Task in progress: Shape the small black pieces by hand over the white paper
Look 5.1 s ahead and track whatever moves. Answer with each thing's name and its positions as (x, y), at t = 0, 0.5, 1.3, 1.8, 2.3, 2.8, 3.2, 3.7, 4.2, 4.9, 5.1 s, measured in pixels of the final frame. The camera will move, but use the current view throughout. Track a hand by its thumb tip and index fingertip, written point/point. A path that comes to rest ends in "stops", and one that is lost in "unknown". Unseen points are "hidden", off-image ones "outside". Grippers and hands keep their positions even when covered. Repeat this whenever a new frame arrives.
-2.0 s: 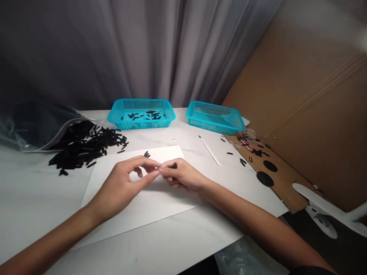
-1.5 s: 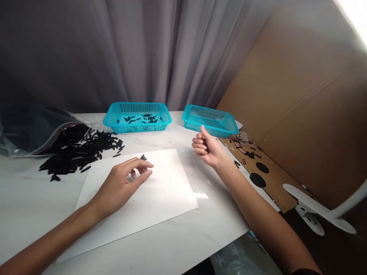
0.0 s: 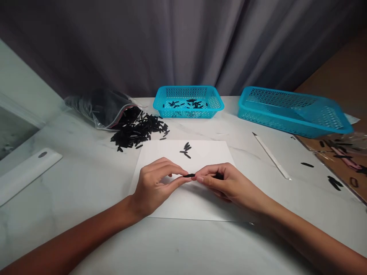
small black oblong piece: (189, 176) (192, 182) (195, 184) (196, 186) (197, 192) (198, 190) (197, 185) (197, 183) (197, 182) (195, 183) (195, 183)
handful of small black pieces: (218, 176) (218, 180) (220, 182) (220, 181) (219, 184) (223, 183) stops
left hand: (191, 179)/(190, 176) (193, 187)/(190, 184) (194, 187)/(192, 184) (197, 184)/(194, 192) (198, 193)/(194, 196) (196, 195)/(193, 189) (194, 189)/(192, 185) (190, 185)/(192, 183) (191, 186)/(193, 182) (191, 180)/(195, 186) (191, 179)/(194, 188)
right hand: (196, 177)/(192, 183) (195, 182)/(191, 186) (197, 186)/(193, 187) (200, 190)/(201, 190) (199, 194)/(200, 192) (200, 194)/(203, 190) (199, 191)/(200, 187) (199, 190)/(200, 184) (199, 185)/(198, 179) (200, 184)/(199, 183) (200, 182)/(198, 185)

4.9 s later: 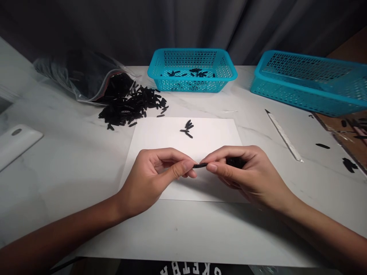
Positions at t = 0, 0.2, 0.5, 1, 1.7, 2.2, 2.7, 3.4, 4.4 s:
small black oblong piece: (200, 166) (199, 166) (196, 163) (199, 163) (201, 165) (179, 129) stops
handful of small black pieces: (235, 163) (233, 162) (230, 163) (232, 163) (234, 163) (229, 160) (218, 184) (227, 160) (230, 160)
left hand: (194, 162)/(199, 169) (194, 160)/(198, 171) (192, 156)/(194, 171) (196, 161)/(199, 161) (196, 162)/(201, 162) (193, 167)/(196, 159) (207, 188)/(210, 184) (189, 158)/(189, 164) (193, 161)/(193, 160)
right hand: (205, 166)/(203, 165) (204, 164)/(202, 167) (202, 161)/(200, 171) (202, 162)/(202, 169) (205, 163)/(204, 170) (211, 137)/(201, 150) (201, 151)/(204, 187) (201, 160)/(201, 167) (204, 164)/(203, 165)

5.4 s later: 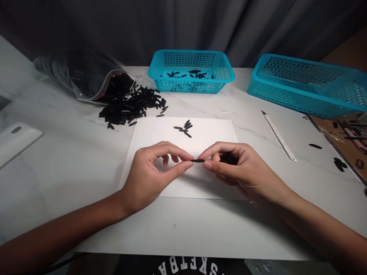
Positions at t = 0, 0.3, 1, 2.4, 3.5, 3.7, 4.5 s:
handful of small black pieces: (229, 158) (228, 159) (226, 159) (226, 177) (225, 179) (220, 162) (204, 165)
left hand: (191, 163)/(192, 161) (192, 161)/(191, 160) (192, 160)/(194, 167) (190, 156)/(195, 167) (192, 158)/(194, 171) (190, 157)/(192, 167) (187, 160)/(189, 148)
right hand: (203, 163)/(201, 163) (202, 161)/(201, 164) (204, 160)/(201, 169) (200, 157)/(202, 174) (199, 162)/(201, 175) (198, 165)/(201, 174) (187, 134)/(184, 162)

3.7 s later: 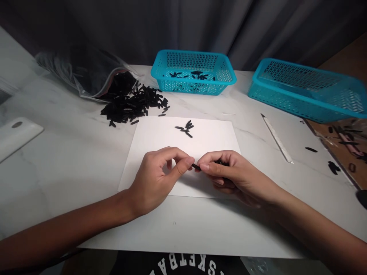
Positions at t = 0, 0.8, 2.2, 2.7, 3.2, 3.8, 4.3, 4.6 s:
handful of small black pieces: (221, 163) (205, 166) (228, 164) stops
left hand: (192, 157)/(194, 167) (188, 160)/(191, 149) (193, 163)/(191, 162) (193, 161)/(192, 165) (193, 158)/(193, 166) (192, 157)/(193, 166) (193, 158)/(194, 166) (194, 157)/(195, 163)
right hand: (200, 165)/(202, 175) (190, 135)/(186, 162) (199, 166)/(198, 162) (205, 160)/(201, 167) (205, 160)/(202, 170) (204, 159)/(200, 170) (204, 161)/(201, 169) (203, 163)/(199, 166)

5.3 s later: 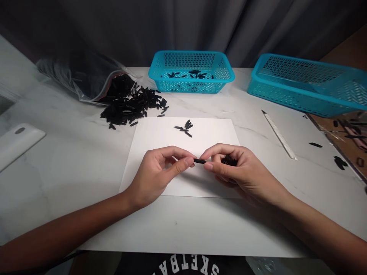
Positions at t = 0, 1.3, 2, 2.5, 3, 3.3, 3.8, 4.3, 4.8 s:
handful of small black pieces: (229, 161) (203, 132) (223, 162) (227, 164) (227, 164) (360, 123) (215, 177) (216, 177) (226, 161)
left hand: (194, 160)/(197, 161) (187, 156)/(187, 146) (194, 159)/(191, 160) (197, 166)/(191, 164) (195, 165)/(193, 161) (193, 165)/(191, 157) (199, 173)/(201, 164) (193, 166)/(198, 166) (191, 158)/(192, 158)
right hand: (203, 163)/(200, 161) (186, 97)/(189, 118) (196, 158)/(197, 166) (201, 158)/(196, 163) (201, 159)/(199, 164) outside (211, 143)/(189, 164) (197, 154)/(194, 169) (200, 161)/(197, 160)

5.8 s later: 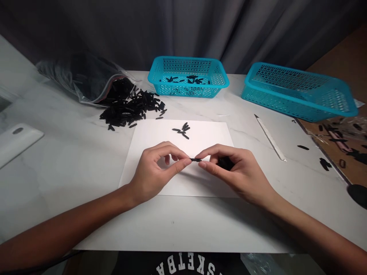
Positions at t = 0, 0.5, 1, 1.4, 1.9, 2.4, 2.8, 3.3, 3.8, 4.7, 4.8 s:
small black oblong piece: (196, 160) (194, 161) (194, 161) (194, 162) (193, 163) (195, 136) hidden hidden hidden hidden hidden
handful of small black pieces: (225, 163) (224, 164) (223, 163) (223, 164) (222, 165) (209, 151) (199, 140) (213, 176) (221, 163) stops
left hand: (190, 159)/(188, 163) (187, 158)/(185, 166) (186, 159)/(185, 167) (186, 160)/(185, 169) (186, 159)/(188, 170) (181, 150)/(187, 160) (183, 159)/(186, 149) (187, 161)/(188, 162) (188, 160)/(188, 160) (186, 161)/(189, 159) (184, 162)/(189, 160)
right hand: (198, 162)/(197, 160) (197, 163)/(196, 165) (198, 162)/(194, 164) (199, 162)/(194, 164) (199, 163)/(194, 168) (200, 131)/(198, 139) (190, 107)/(192, 139) (189, 157)/(190, 170) (196, 157)/(194, 158) (196, 161)/(194, 160) (195, 163)/(193, 161)

